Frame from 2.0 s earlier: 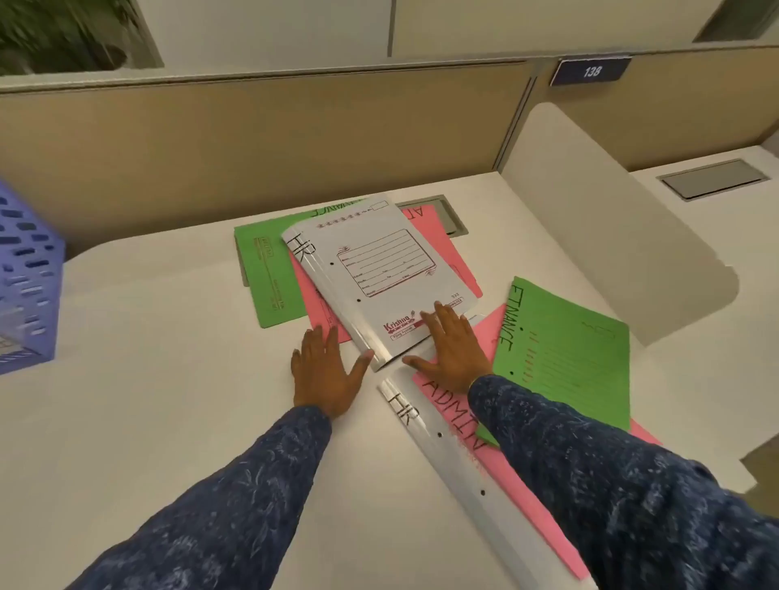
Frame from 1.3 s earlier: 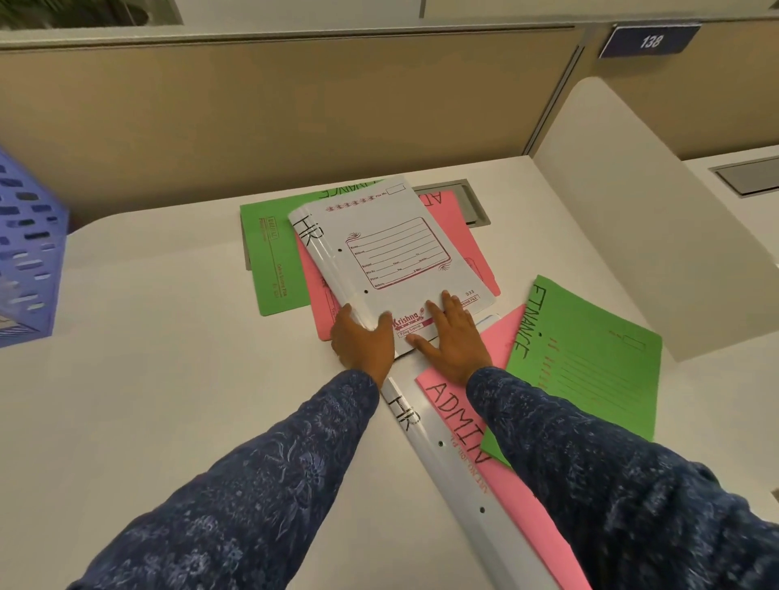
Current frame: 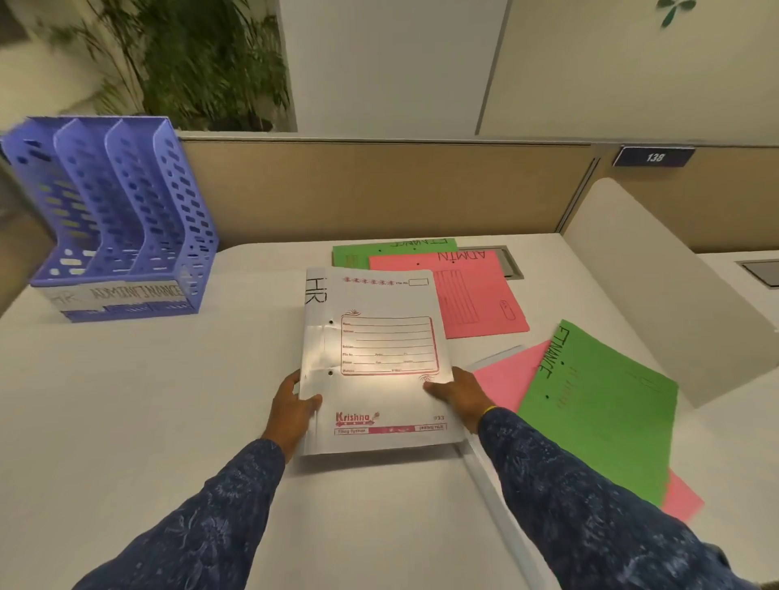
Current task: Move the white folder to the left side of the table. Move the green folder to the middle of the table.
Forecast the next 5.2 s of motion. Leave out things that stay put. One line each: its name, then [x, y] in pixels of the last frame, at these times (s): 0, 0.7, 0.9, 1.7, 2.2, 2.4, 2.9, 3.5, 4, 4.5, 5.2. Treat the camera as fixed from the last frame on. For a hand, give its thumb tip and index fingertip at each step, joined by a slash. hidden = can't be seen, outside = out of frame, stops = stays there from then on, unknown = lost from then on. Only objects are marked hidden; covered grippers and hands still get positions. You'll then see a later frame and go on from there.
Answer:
white HR folder with red printed box: [377, 356] [244, 410] [188, 428] [57, 493] [57, 491] [46, 488] stops
left hand: [320, 389]/[310, 370] [148, 461]/[145, 434] [79, 476]/[75, 457] outside outside outside [160, 534]/[168, 460] [348, 503]/[338, 436] [465, 466]/[460, 413] [540, 470]/[527, 418] [541, 434]/[536, 414]
right hand: [427, 383]/[425, 372] [281, 442]/[287, 425] [219, 465]/[231, 442] [76, 546]/[120, 485] [59, 573]/[103, 505] [79, 567]/[129, 497] [214, 542]/[262, 470] [395, 514]/[433, 462] [552, 475]/[590, 450] [577, 496]/[602, 474] [601, 493]/[624, 476]

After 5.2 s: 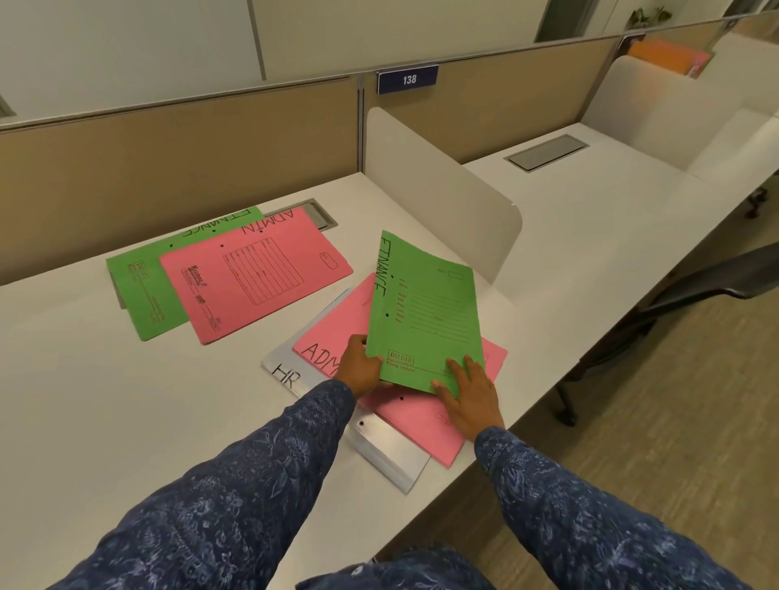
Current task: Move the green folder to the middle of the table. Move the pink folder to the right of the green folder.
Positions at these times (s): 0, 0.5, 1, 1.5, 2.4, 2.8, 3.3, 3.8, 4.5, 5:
green FINANCE folder: [425, 314] [422, 289] [325, 327] [191, 414] [65, 564] [62, 570] [52, 562] stops
left hand: [377, 360]/[370, 344] [347, 349]/[345, 326] [248, 410]/[243, 385] [95, 501]/[89, 483] outside outside outside [167, 547]/[129, 478] [350, 425]/[319, 382] [376, 400]/[337, 382]
right hand: [436, 383]/[452, 360] [461, 336]/[460, 336] [377, 381]/[374, 362] [262, 458]/[257, 432] [159, 575]/[173, 519] outside/[169, 522] outside/[171, 527] [272, 481]/[293, 420] [413, 409]/[436, 367] [427, 406]/[445, 370]

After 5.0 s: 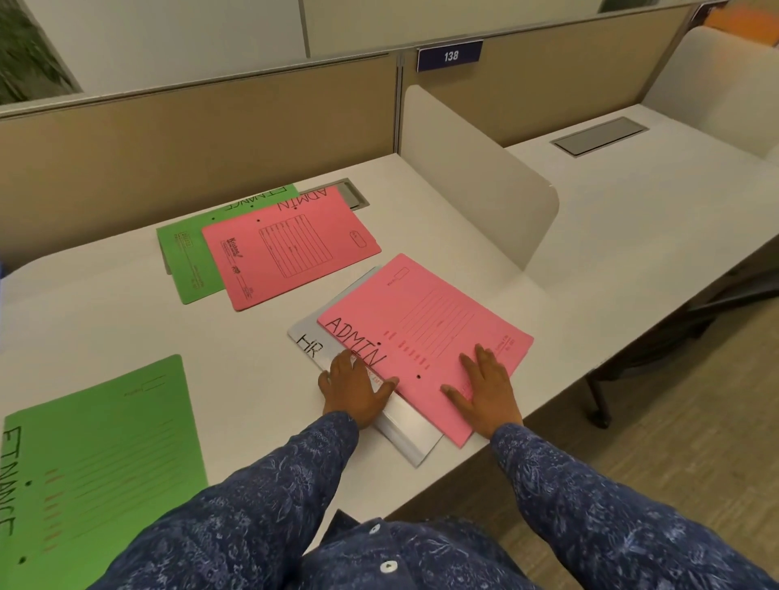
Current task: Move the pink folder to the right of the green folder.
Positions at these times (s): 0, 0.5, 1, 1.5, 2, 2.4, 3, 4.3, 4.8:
light pink ADMIN folder: [428, 339] [430, 340] [430, 337] [422, 328] [346, 354] [281, 395] [266, 410] [237, 433] [235, 437]
left hand: [393, 374]/[357, 355] [383, 342]/[356, 343] [382, 340]/[380, 346] [368, 347]/[362, 331] [274, 363]/[266, 342] [199, 408]/[204, 389] [202, 435]/[191, 411] [208, 465]/[168, 444] [207, 474]/[164, 454]
right hand: [444, 386]/[465, 353] [446, 387]/[464, 355] [446, 390]/[464, 355] [449, 365]/[477, 335] [399, 341]/[403, 346] [336, 380]/[341, 374] [324, 399]/[338, 383] [288, 451]/[306, 409] [285, 471]/[309, 413]

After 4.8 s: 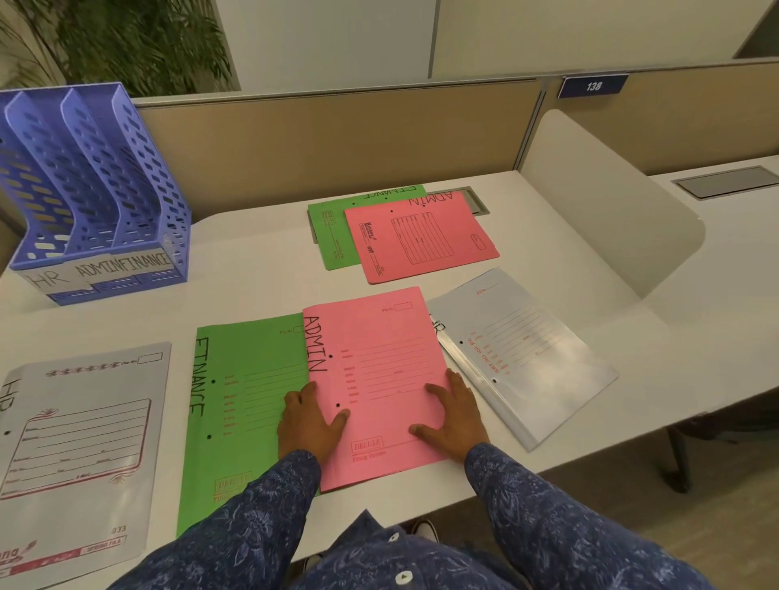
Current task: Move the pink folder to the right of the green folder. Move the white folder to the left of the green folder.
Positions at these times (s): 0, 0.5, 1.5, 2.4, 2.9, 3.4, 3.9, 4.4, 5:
glossy white HR folder with faint lines: [517, 353] [517, 353] [517, 353] [515, 345] [523, 337] [438, 325] [289, 375] [141, 425] [60, 465]
left hand: [346, 410]/[311, 386] [336, 413]/[301, 393] [389, 401]/[362, 361] [502, 361]/[460, 340] [493, 349]/[483, 330] [376, 336]/[371, 313] [212, 400]/[199, 381] [47, 447]/[48, 432] outside
right hand: [409, 425]/[429, 383] [408, 434]/[422, 388] [439, 398]/[463, 358] [542, 383]/[573, 353] [543, 372]/[578, 351] [481, 343]/[482, 337] [347, 384]/[356, 366] [226, 435]/[233, 411] [128, 491]/[129, 466]

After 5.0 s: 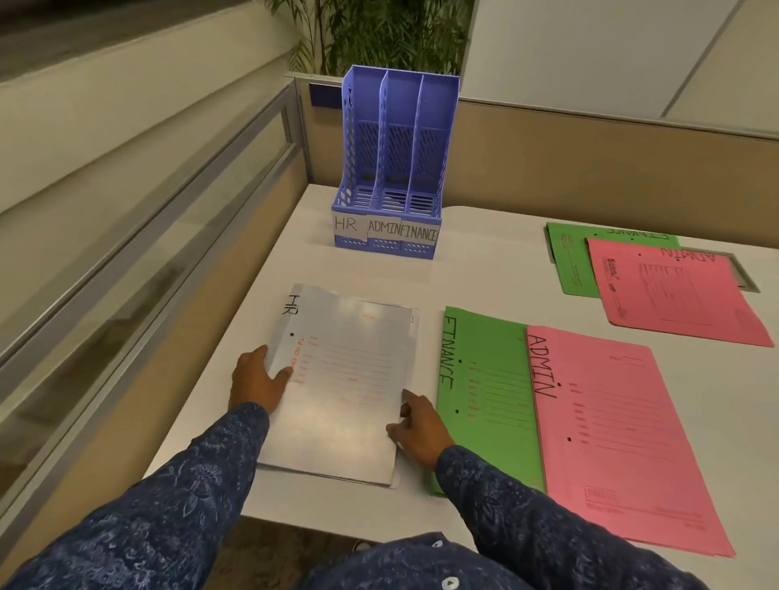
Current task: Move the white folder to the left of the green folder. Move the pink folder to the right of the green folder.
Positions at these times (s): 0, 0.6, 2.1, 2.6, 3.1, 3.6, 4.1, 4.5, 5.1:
light pink ADMIN folder: [615, 426] [615, 426] [616, 437] [639, 441] stops
glossy white HR folder with faint lines: [341, 381] [288, 353] stops
left hand: [291, 368]/[264, 349] [320, 358]/[291, 336] [600, 412]/[583, 409] [623, 427]/[596, 406] [617, 379]/[591, 352] [648, 320]/[627, 291] [637, 311]/[613, 289] stops
right hand: [390, 428]/[392, 407] [414, 413]/[430, 377] [683, 430]/[716, 445] [706, 435]/[748, 447] [723, 412]/[757, 415] [736, 353]/[763, 352] [747, 325]/[777, 328] [737, 315]/[752, 332] [753, 322]/[754, 320]

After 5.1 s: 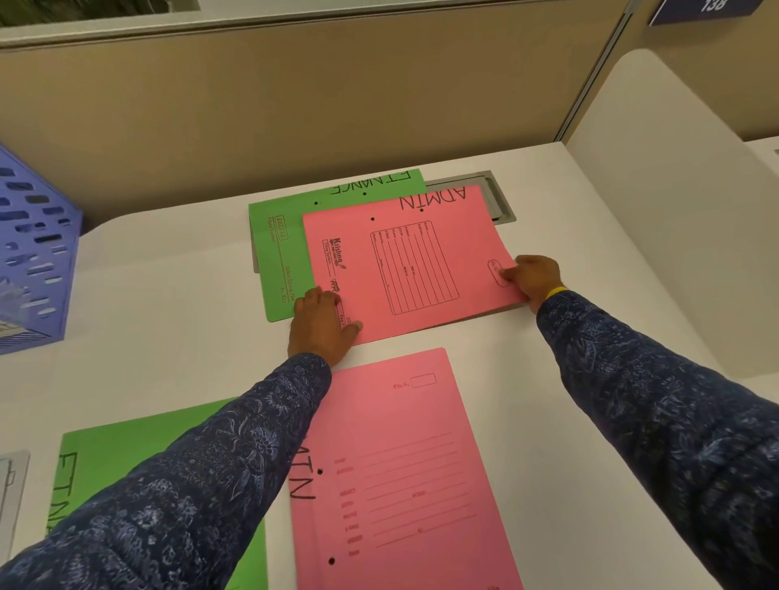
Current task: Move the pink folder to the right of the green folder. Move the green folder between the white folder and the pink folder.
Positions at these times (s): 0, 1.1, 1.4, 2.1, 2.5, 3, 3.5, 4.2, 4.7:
darker pink ADMIN folder with printed box: [411, 264] [401, 441] [414, 471] [430, 474] [421, 456] [414, 457] stops
green FINANCE folder: [280, 249] [280, 249] [280, 249] [280, 249] [280, 249] [280, 249] [280, 249] [280, 249] [349, 246]
left hand: [356, 319]/[334, 298] [218, 452]/[244, 432] [238, 566]/[259, 526] outside outside/[294, 589] [297, 589]/[291, 547] [278, 450]/[263, 402] [287, 318]/[269, 281] [287, 320]/[272, 286]
right hand: [501, 275]/[508, 266] [519, 354]/[501, 333] [521, 400]/[503, 392] [476, 525]/[490, 471] [466, 494]/[493, 438] [430, 511]/[471, 457] [417, 423]/[457, 377] [422, 279]/[459, 253] [429, 254]/[451, 263]

